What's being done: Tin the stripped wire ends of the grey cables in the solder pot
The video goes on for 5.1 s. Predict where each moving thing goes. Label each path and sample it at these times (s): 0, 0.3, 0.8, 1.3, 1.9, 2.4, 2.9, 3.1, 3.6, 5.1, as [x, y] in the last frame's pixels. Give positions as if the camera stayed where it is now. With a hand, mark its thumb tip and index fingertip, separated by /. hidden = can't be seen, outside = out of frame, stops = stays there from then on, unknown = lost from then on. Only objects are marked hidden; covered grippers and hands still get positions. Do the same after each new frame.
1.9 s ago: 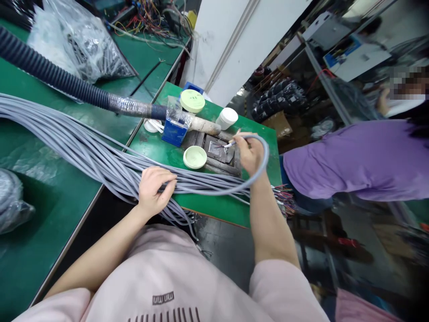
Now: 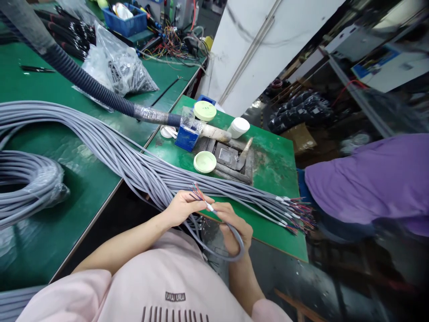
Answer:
grey cable with stripped wire ends: [231, 259] [226, 254] [220, 257] [220, 258] [231, 279] hidden hidden hidden hidden hidden
grey cable with stripped wire ends: hidden hidden hidden hidden hidden hidden [239, 239] [220, 244] [218, 249] [223, 242]
left hand: [209, 205]/[211, 204] [213, 199]/[211, 207] [216, 197]/[208, 208] [219, 200]/[208, 208] [224, 212]/[222, 207] [218, 191]/[218, 189] [217, 224]/[216, 217] [216, 201]/[215, 194] [215, 199]/[211, 198] [211, 193]/[207, 193]
right hand: [222, 226]/[217, 215] [226, 216]/[220, 207] [221, 212]/[219, 206] [222, 213]/[218, 207] [234, 236]/[232, 224] [226, 245]/[218, 238] [262, 213]/[245, 201] [218, 214]/[205, 209] [214, 208]/[204, 219] [214, 192]/[209, 191]

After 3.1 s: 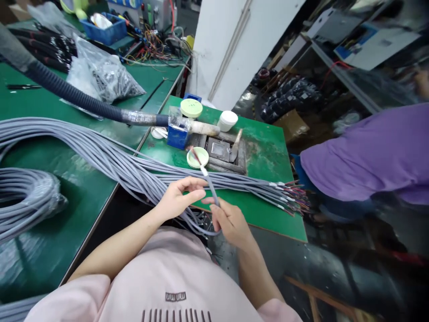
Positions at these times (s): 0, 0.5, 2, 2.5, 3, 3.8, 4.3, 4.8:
grey cable with stripped wire ends: [216, 233] [213, 236] [216, 229] [216, 227] [224, 210] [232, 201] [231, 197] [229, 201]
left hand: [207, 192]/[206, 186] [205, 190]/[203, 190] [201, 185]/[198, 186] [200, 178]/[197, 182] [189, 181]/[191, 182] outside/[184, 293] [184, 195]/[195, 187] [181, 180]/[185, 178]
right hand: [211, 205]/[200, 202] [207, 199]/[199, 211] [204, 185]/[199, 183] [202, 175]/[198, 177] [201, 152]/[201, 158] [223, 145]/[223, 149] [226, 148]/[226, 150] [217, 147]/[220, 153]

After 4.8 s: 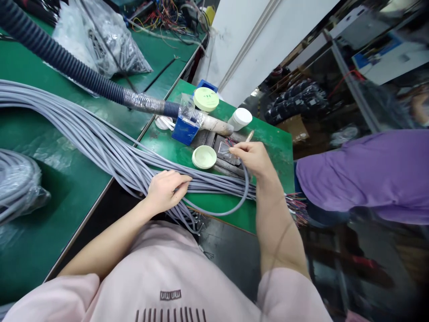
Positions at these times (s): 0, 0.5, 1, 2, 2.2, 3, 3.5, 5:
grey cable with stripped wire ends: [234, 210] [225, 213] [237, 207] [235, 215] [230, 227] [229, 236] [223, 245] [250, 211]
left hand: [187, 183]/[191, 181] [187, 183]/[190, 182] [187, 183]/[190, 183] [187, 182]/[191, 182] [197, 184]/[199, 181] [218, 188]/[213, 181] [217, 194]/[219, 202] [191, 187]/[194, 183]
right hand: [230, 149]/[231, 156] [207, 154]/[207, 160] [232, 148]/[231, 152] [232, 153]/[231, 160] [222, 163]/[222, 173] [219, 185]/[216, 165] [227, 185]/[221, 180] [237, 151]/[228, 150]

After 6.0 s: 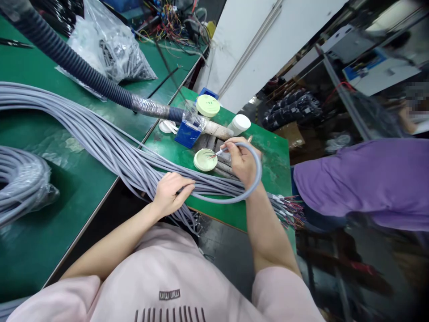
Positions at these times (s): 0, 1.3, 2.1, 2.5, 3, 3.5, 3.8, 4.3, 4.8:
grey cable with stripped wire ends: [245, 195] [259, 214] [209, 259] [208, 260] [206, 259] [208, 262] stops
left hand: [193, 186]/[196, 185] [194, 185]/[198, 180] [214, 201]/[218, 211] [211, 201]/[215, 215] [209, 198]/[212, 216] [211, 201]/[204, 223] stops
right hand: [229, 143]/[224, 145] [254, 158]/[245, 154] [206, 234]/[194, 231] [205, 235]/[192, 231] [204, 235]/[192, 232] [207, 240]/[191, 235] stops

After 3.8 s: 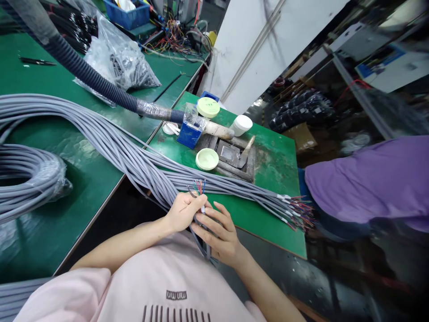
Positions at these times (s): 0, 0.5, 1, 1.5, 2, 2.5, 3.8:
grey cable with stripped wire ends: [206, 253] [207, 254] [207, 254] [211, 254] [217, 252] [216, 251] [222, 235]
left hand: [210, 194]/[208, 218] [209, 196]/[207, 218] [208, 196]/[205, 217] [212, 201]/[206, 221] [208, 200]/[206, 197] [207, 194]/[203, 194] [211, 189]/[208, 192]
right hand: [206, 233]/[191, 229] [205, 233]/[190, 229] [207, 235]/[190, 228] [209, 218]/[211, 192] [215, 219]/[214, 195] [213, 218]/[212, 194] [214, 191]/[216, 194]

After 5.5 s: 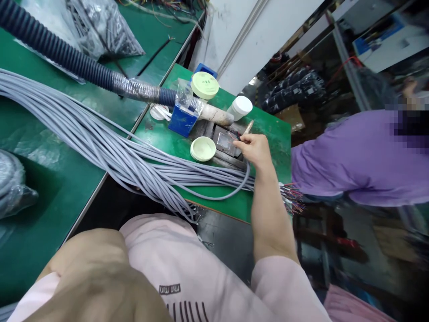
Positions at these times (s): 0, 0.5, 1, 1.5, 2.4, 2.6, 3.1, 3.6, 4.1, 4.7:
grey cable with stripped wire ends: [229, 196] [231, 197] [243, 202] hidden hidden hidden hidden hidden hidden hidden
right hand: [235, 143]/[241, 148] [231, 144]/[239, 150] [263, 155]/[260, 163] [246, 243]/[238, 246] [206, 214]/[198, 219] [208, 209]/[200, 216] [203, 206]/[197, 214] [203, 205]/[198, 215] [206, 203]/[198, 210] [203, 208]/[194, 212]

